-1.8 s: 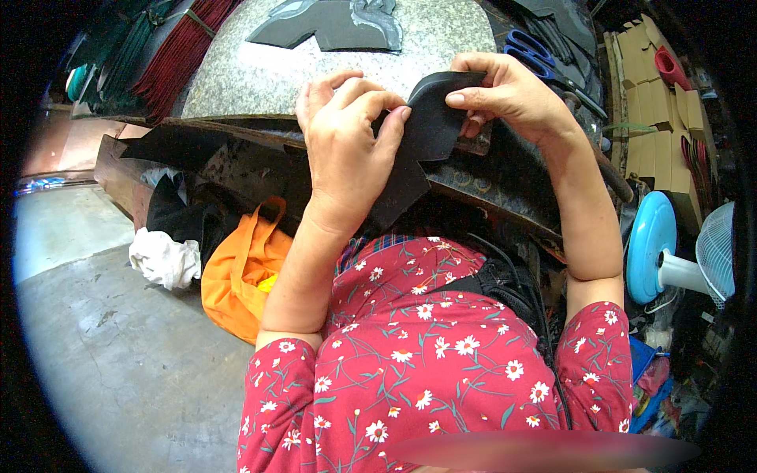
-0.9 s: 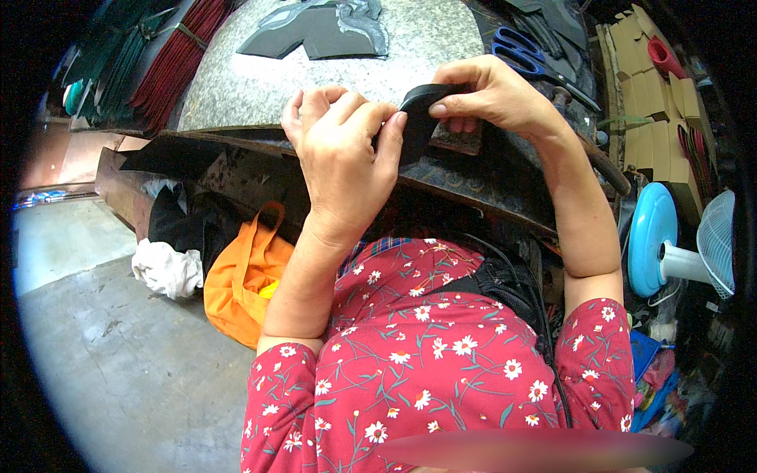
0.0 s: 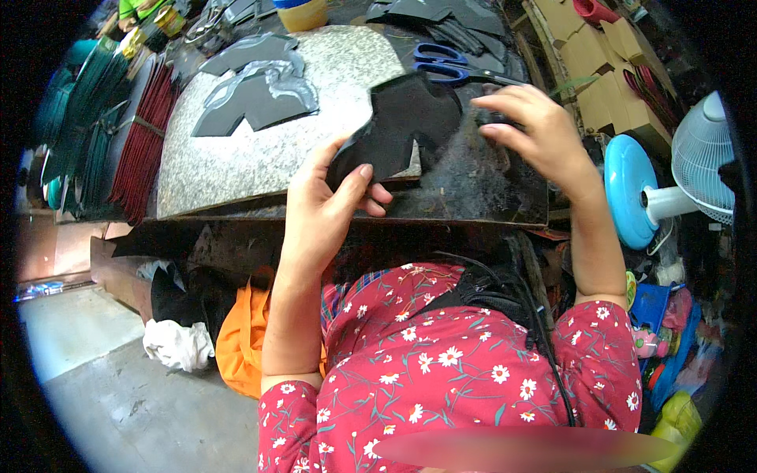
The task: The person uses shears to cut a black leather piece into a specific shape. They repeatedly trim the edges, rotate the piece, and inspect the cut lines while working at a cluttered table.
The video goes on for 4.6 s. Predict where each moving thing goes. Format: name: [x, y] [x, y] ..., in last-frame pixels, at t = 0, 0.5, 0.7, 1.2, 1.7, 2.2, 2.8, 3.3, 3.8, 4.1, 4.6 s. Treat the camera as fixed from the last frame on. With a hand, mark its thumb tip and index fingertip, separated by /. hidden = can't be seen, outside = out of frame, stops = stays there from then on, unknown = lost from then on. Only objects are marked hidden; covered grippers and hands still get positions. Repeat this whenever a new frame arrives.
black leather piece: [400, 121] [379, 106] [377, 107] [385, 137] [386, 141] [385, 141] [374, 154] [371, 155] [366, 158] stops
blue-handled shears: [461, 71] [461, 71] [461, 71] [463, 71] [463, 53] [448, 81] [436, 140] [431, 148] [429, 158] [424, 162] [421, 161]
left hand: [369, 169]/[361, 133] [347, 156]/[332, 145] [344, 165]/[333, 132] [332, 162]/[324, 145] [337, 161]/[327, 136] [336, 159]/[311, 122] [344, 165]/[336, 145] [344, 165]/[337, 145] [345, 168]/[330, 152] stops
right hand: [489, 131]/[484, 99] [518, 113]/[516, 101] [500, 73]/[498, 59] [498, 81]/[496, 63] [501, 65]/[499, 50] [403, 71]/[381, 61] [381, 145]/[386, 139] [378, 145]/[383, 139] [375, 149]/[379, 144] [372, 154]/[377, 148] [371, 152]/[373, 146]

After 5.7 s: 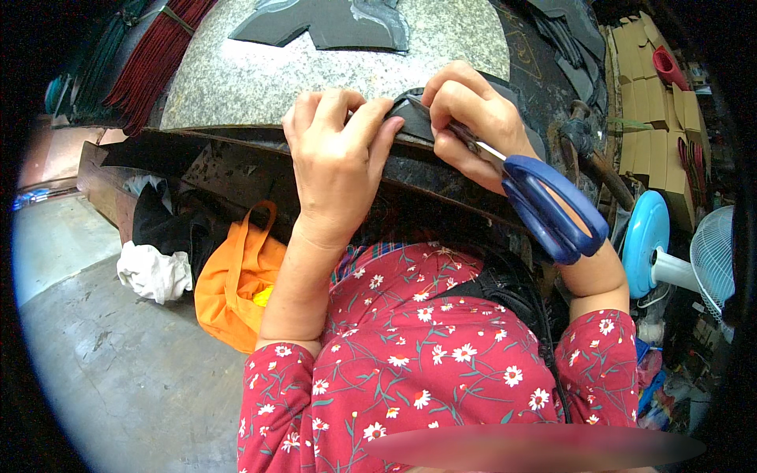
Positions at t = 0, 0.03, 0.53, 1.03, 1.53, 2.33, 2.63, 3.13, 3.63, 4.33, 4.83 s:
black leather piece: [421, 121] [421, 121] [419, 122] [415, 123] [468, 109] [466, 176] [456, 169] [453, 177] [447, 180] [428, 188] [412, 184]
blue-handled shears: [511, 173] [511, 172] [514, 163] [508, 164] [527, 20] [538, 41] stops
left hand: [397, 123]/[388, 109] [397, 122]/[389, 109] [388, 120]/[383, 109] [386, 120]/[381, 110] [372, 107]/[369, 98] [391, 85]/[387, 76] [412, 103]/[405, 88] [417, 94]/[416, 93] [418, 87]/[414, 86] [435, 92]/[432, 104] [425, 145]/[415, 127]
right hand: [440, 134]/[449, 123] [441, 133]/[449, 123] [441, 133]/[447, 122] [432, 129]/[436, 120] [545, 36]/[549, 38] [439, 118]/[426, 121] [438, 112]/[426, 113] [433, 120]/[418, 114] [431, 123]/[428, 124] [428, 140]/[434, 135] [444, 93]/[437, 89]

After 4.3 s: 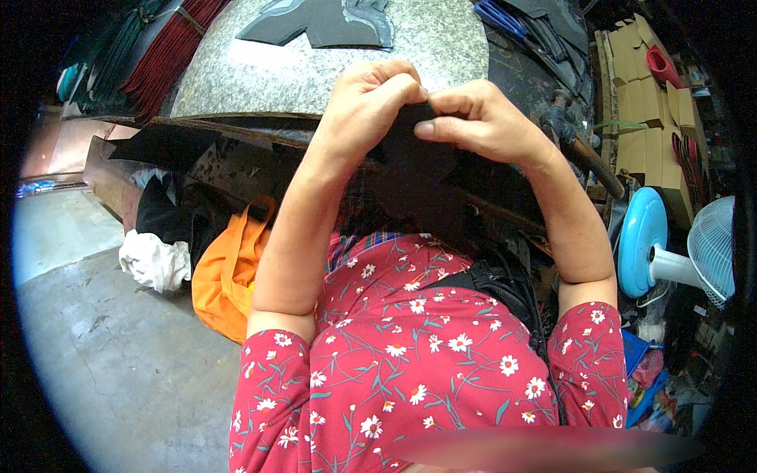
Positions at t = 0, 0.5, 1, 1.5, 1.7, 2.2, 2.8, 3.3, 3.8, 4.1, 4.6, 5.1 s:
black leather piece: [414, 175] [399, 172] [394, 175] [395, 159] [391, 151] [391, 129] [404, 91] [408, 88] [408, 90] [396, 98] [405, 99] [406, 101]
blue-handled shears: [518, 33] [518, 33] [518, 33] [518, 33] [518, 33] [518, 33] [518, 33] [516, 33] [501, 50] [513, 129] [511, 125] [550, 185]
left hand: [419, 84]/[417, 95] [411, 134]/[404, 119] [410, 133]/[405, 114] [395, 113]/[397, 102] [386, 101]/[394, 101] [378, 107]/[378, 97] [397, 128]/[404, 123] [427, 136]/[438, 125] [428, 144]/[434, 127] [412, 151]/[427, 136] [423, 141]/[431, 131] [421, 142]/[430, 135]
right hand: [414, 129]/[421, 127] [428, 85]/[424, 83] [425, 97]/[423, 95] [434, 87]/[432, 88] [435, 83]/[433, 86] [448, 68]/[439, 64] [499, 107]/[494, 91] [538, 46]/[536, 40] [508, 58]/[501, 31] [539, 126]/[515, 109] [515, 152]/[519, 137] [551, 217]/[554, 190]

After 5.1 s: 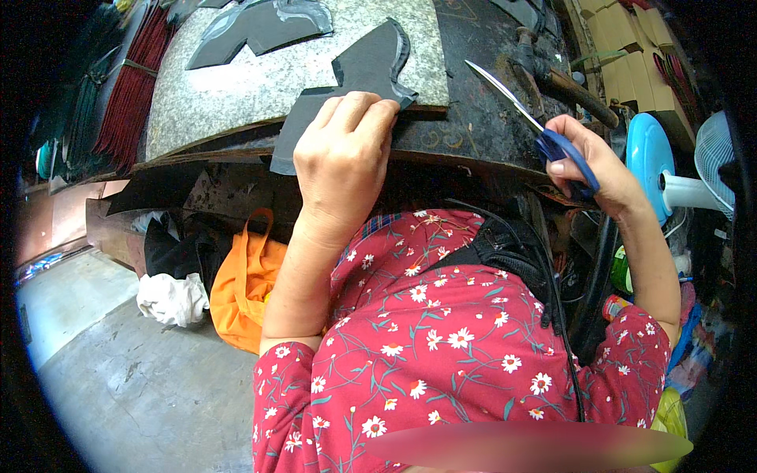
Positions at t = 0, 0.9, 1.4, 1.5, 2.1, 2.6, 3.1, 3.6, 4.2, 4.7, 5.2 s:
blue-handled shears: [539, 130] [506, 136] [509, 134] [510, 136] [503, 133] [511, 140] [499, 143] [510, 131] [515, 134] [507, 141] [510, 139]
left hand: [386, 118]/[391, 108] [386, 115]/[385, 106] [390, 113]/[386, 107] [389, 113]/[384, 108] [381, 106]/[370, 95] [381, 107]/[372, 100] [377, 101]/[363, 93] [381, 109]/[384, 98] [384, 108]/[380, 101] [381, 106]/[372, 98] [388, 114]/[385, 106]
right hand: [547, 165]/[546, 135] [530, 189]/[535, 126] [534, 187]/[539, 126] [537, 188]/[541, 126] [529, 197]/[536, 130] [544, 203]/[551, 139] [527, 208]/[534, 143] [536, 193]/[547, 135] [558, 192]/[558, 133] [535, 199]/[540, 141] [550, 197]/[553, 137]

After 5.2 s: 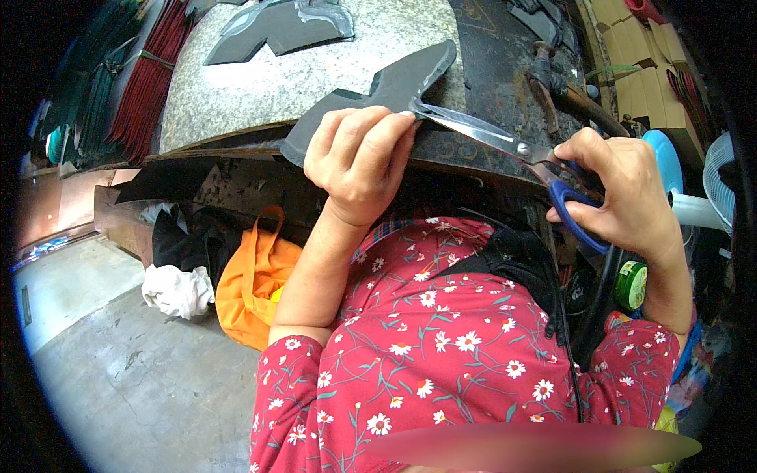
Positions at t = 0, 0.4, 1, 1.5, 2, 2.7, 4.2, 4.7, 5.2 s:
black leather piece: [381, 95] [382, 95] [415, 124] [424, 229] [407, 107] [390, 105] [395, 110] [392, 103] [446, 140]
blue-handled shears: [526, 151] [524, 156] outside [512, 5] stops
cobbler's hammer: [568, 97] [568, 97] [568, 97] [571, 93] [569, 37] [485, 32] [439, 53] [470, 37] [530, 81]
left hand: [408, 120]/[407, 112] [410, 120]/[406, 113] [379, 75]/[380, 67] [425, 151]/[452, 126] [380, 80]/[377, 23] [357, 79]/[353, 36] [363, 77]/[355, 38] [362, 74]/[351, 38] [418, 80]/[424, 49]
right hand: [563, 211]/[568, 152] [550, 211]/[563, 162] [519, 6]/outside [576, 118]/[580, 86] [556, 68]/[543, 29] [498, 63]/[482, 21] [475, 61]/[459, 26] [497, 58]/[483, 28] [522, 103]/[512, 66]

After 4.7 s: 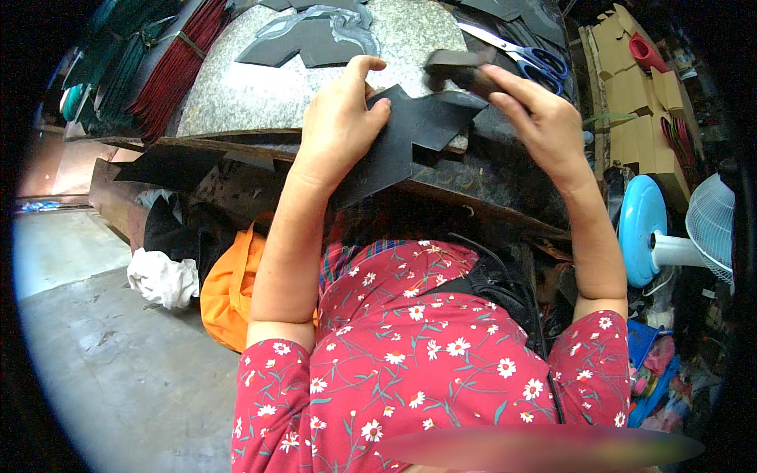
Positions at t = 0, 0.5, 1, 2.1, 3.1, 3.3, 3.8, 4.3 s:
black leather piece: [402, 130] [447, 167] [450, 129] [472, 113] [412, 146] [407, 158] stops
cobbler's hammer: [480, 80] [525, 122] hidden hidden [549, 135] stops
left hand: [380, 100]/[377, 65] [431, 112]/[440, 85] [391, 127]/[399, 117] [385, 118]/[392, 100] [402, 111]/[410, 86] [405, 111]/[414, 85] [405, 120]/[421, 104] [405, 120]/[416, 92]
right hand: [500, 101]/[492, 73] [516, 141]/[511, 109] [487, 117]/[488, 111] [519, 109]/[521, 107] [448, 90]/[442, 78] [442, 97]/[440, 87] [447, 112]/[443, 100] [447, 118]/[450, 111]

